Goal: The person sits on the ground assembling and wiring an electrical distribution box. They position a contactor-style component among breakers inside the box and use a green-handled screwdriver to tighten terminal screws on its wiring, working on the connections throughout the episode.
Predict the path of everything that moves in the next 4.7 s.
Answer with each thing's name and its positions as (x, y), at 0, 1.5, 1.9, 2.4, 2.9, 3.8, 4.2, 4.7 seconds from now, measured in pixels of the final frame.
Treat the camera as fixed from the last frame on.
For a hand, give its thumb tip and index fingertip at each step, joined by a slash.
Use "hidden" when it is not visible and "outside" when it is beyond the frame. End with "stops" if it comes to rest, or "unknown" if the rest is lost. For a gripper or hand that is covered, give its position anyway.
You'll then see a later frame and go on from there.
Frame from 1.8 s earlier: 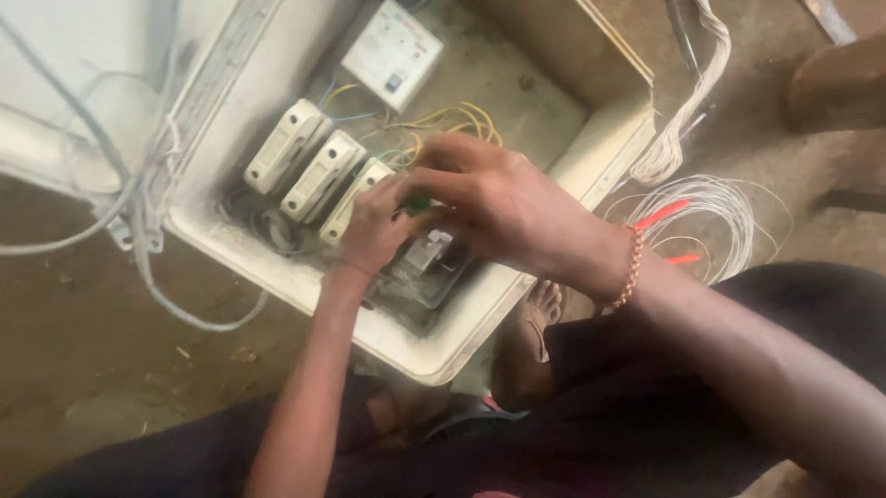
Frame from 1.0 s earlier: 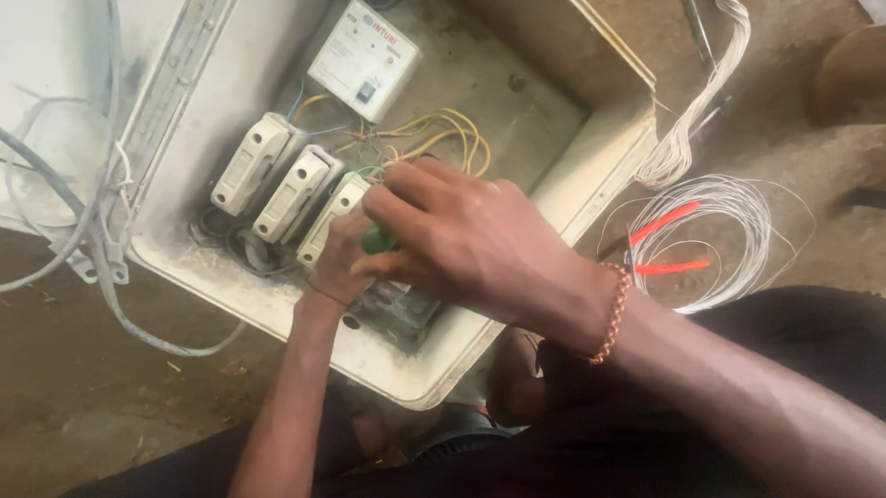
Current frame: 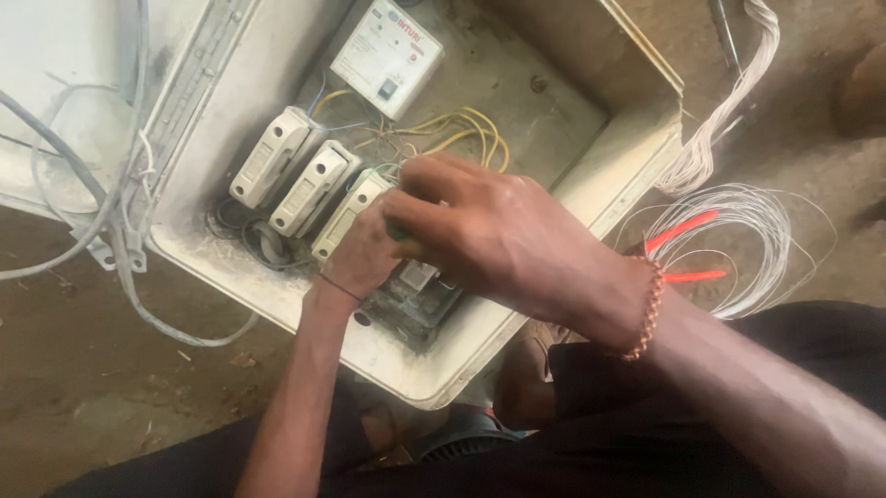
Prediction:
left hand: (423, 236)/(418, 207) (417, 246)/(426, 213) (459, 255)/(433, 218) (453, 256)/(423, 221) (458, 259)/(411, 205) (424, 236)/(423, 209) (428, 222)/(425, 204) (432, 229)/(435, 207)
right hand: (401, 246)/(401, 224) (412, 282)/(395, 247) (385, 241)/(387, 242) (409, 222)/(401, 229) (403, 260)/(387, 232) (453, 276)/(401, 270) (433, 281)/(400, 254) (453, 281)/(390, 284)

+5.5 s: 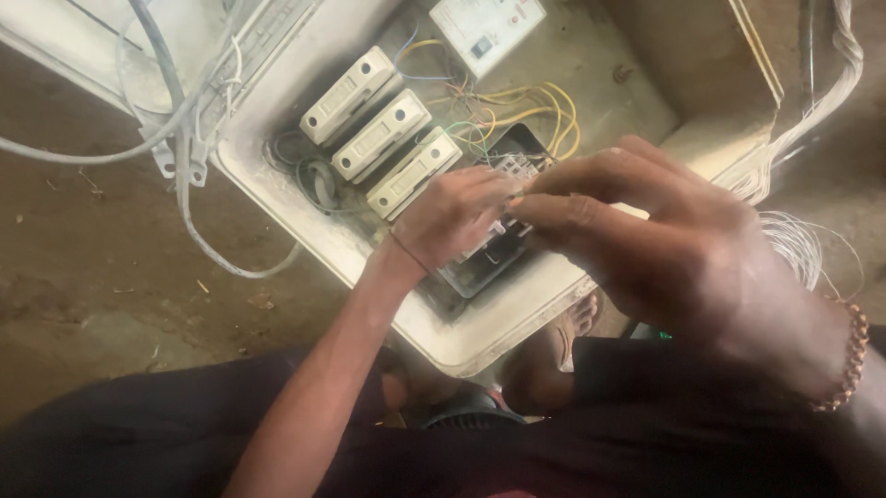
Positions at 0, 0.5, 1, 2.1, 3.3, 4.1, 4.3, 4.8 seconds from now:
green-handled screwdriver: hidden (527, 208) hidden hidden hidden (533, 235) (510, 212) (498, 205)
right hand: (542, 230)/(521, 204) (555, 238)/(542, 208) (582, 232)/(514, 212) (503, 229)/(502, 220) (565, 237)/(504, 242) (532, 258)/(517, 229) (575, 234)/(518, 228) (578, 232)/(519, 238)

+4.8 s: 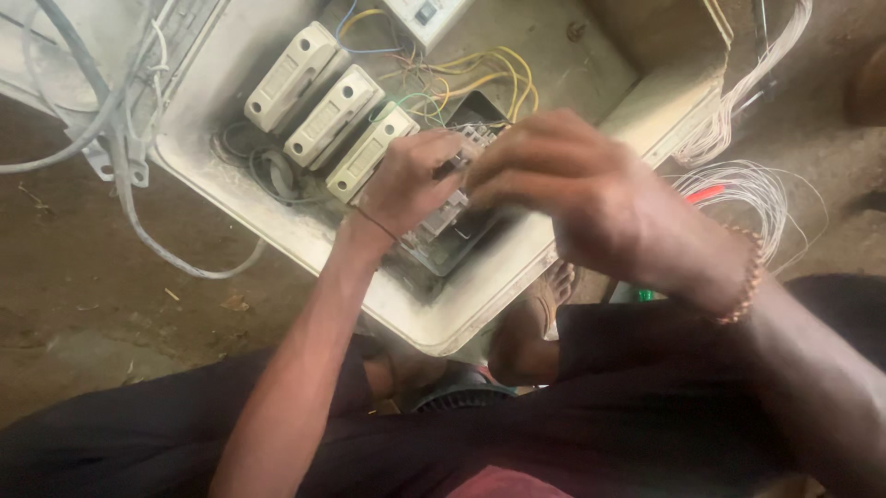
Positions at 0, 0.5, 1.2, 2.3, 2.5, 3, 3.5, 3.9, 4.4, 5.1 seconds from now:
green-handled screwdriver: (451, 167) (464, 180) (510, 187) hidden hidden (483, 193) (493, 189) (513, 191) (555, 211) (563, 215)
left hand: (473, 170)/(469, 155) (485, 190)/(485, 162) (484, 191)/(498, 164) (468, 189)/(496, 156) (469, 188)/(498, 161) (482, 173)/(489, 152) (505, 176)/(483, 148) (496, 167)/(481, 144) (528, 200)/(522, 168) (518, 199)/(533, 179)
right hand: (536, 187)/(476, 199) (512, 224)/(477, 193) (507, 227)/(514, 186) (473, 202)/(460, 193) (493, 178)/(467, 198) (499, 203)/(479, 186) (497, 196)/(489, 175) (495, 216)/(484, 170) (554, 225)/(577, 195) (553, 236)/(603, 218)

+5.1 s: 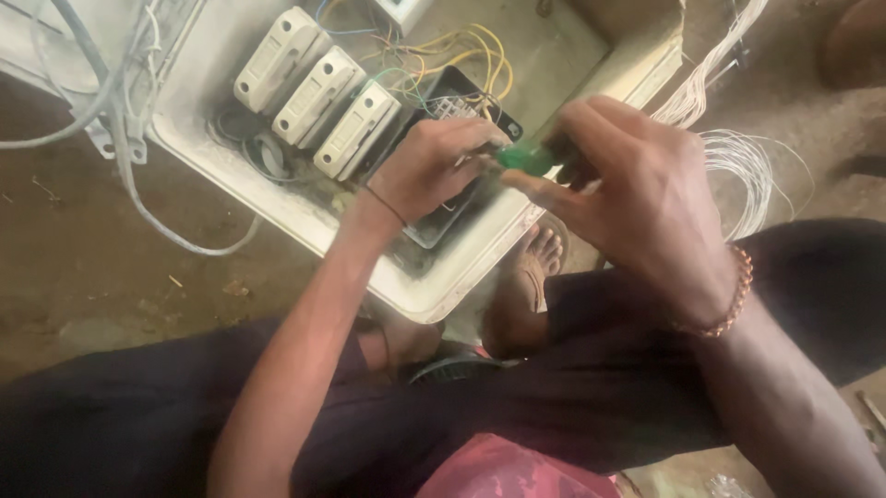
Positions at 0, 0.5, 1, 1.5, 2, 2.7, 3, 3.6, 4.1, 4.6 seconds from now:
green-handled screwdriver: (523, 158) (532, 168) (538, 197) (532, 192) (507, 152) (494, 156) (495, 154) (512, 151) (502, 152) (470, 152)
left hand: (492, 161)/(504, 139) (430, 102)/(438, 88) (435, 115)/(442, 100) (430, 105)/(434, 88) (438, 80)/(444, 68) (417, 158)/(424, 129) (413, 157)/(422, 128) (410, 154)/(418, 132) (410, 158)/(420, 133) (417, 171)/(413, 133)
right hand: (516, 178)/(561, 158) (540, 185)/(585, 188) (551, 214)/(606, 223) (543, 206)/(585, 208) (523, 176)/(527, 134) (486, 164)/(496, 134) (487, 163)/(501, 134) (518, 153)/(533, 127) (494, 159)/(512, 130) (456, 166)/(470, 133)

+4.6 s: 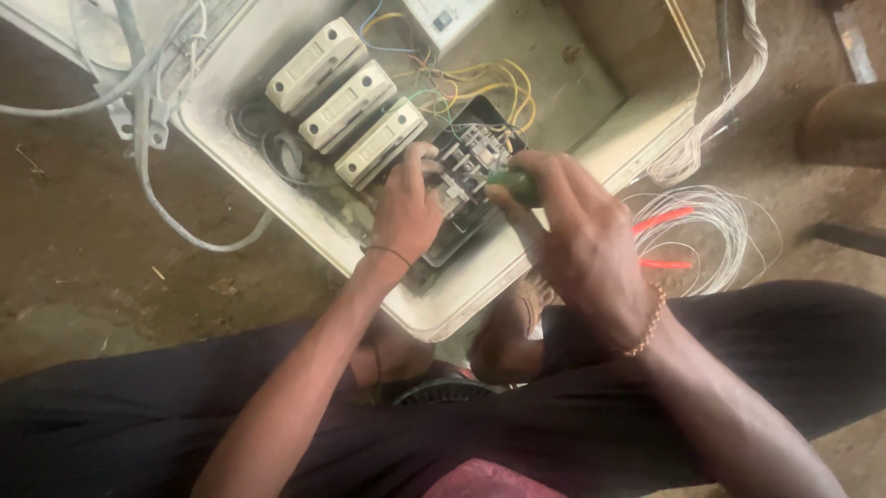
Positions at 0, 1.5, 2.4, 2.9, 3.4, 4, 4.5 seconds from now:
green-handled screwdriver: (509, 184) (539, 175) (529, 182) (573, 162) (536, 164) stops
left hand: (431, 190)/(433, 154) (464, 208)/(443, 170) (460, 211)/(441, 169) (455, 211)/(451, 175) (460, 213)/(457, 182) stops
right hand: (493, 195)/(512, 167) (537, 181)/(553, 155) (519, 199)/(534, 167) (578, 157)/(591, 142) (518, 172)/(543, 149) (538, 155)/(559, 138) (526, 161)/(548, 143)

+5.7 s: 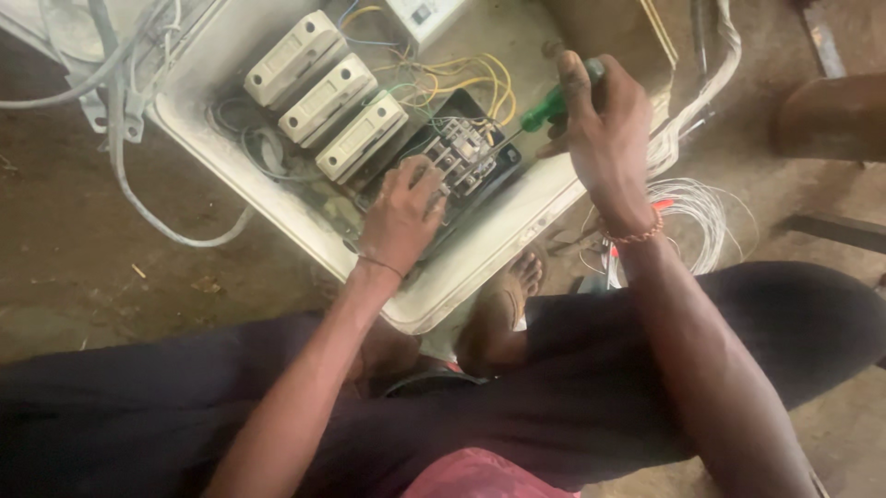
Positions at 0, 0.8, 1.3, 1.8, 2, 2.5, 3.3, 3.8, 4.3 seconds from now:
green-handled screwdriver: (545, 109) (523, 121) (537, 100) (558, 119) (525, 146) (478, 217) (492, 230) (502, 217) (504, 215)
right hand: (565, 56)/(552, 75) (544, 73)/(538, 96) (579, 54)/(569, 72) (593, 84)/(593, 93) (501, 152)/(523, 131) (482, 248)/(481, 207) (509, 252)/(495, 220) (516, 243)/(506, 205) (521, 243)/(516, 209)

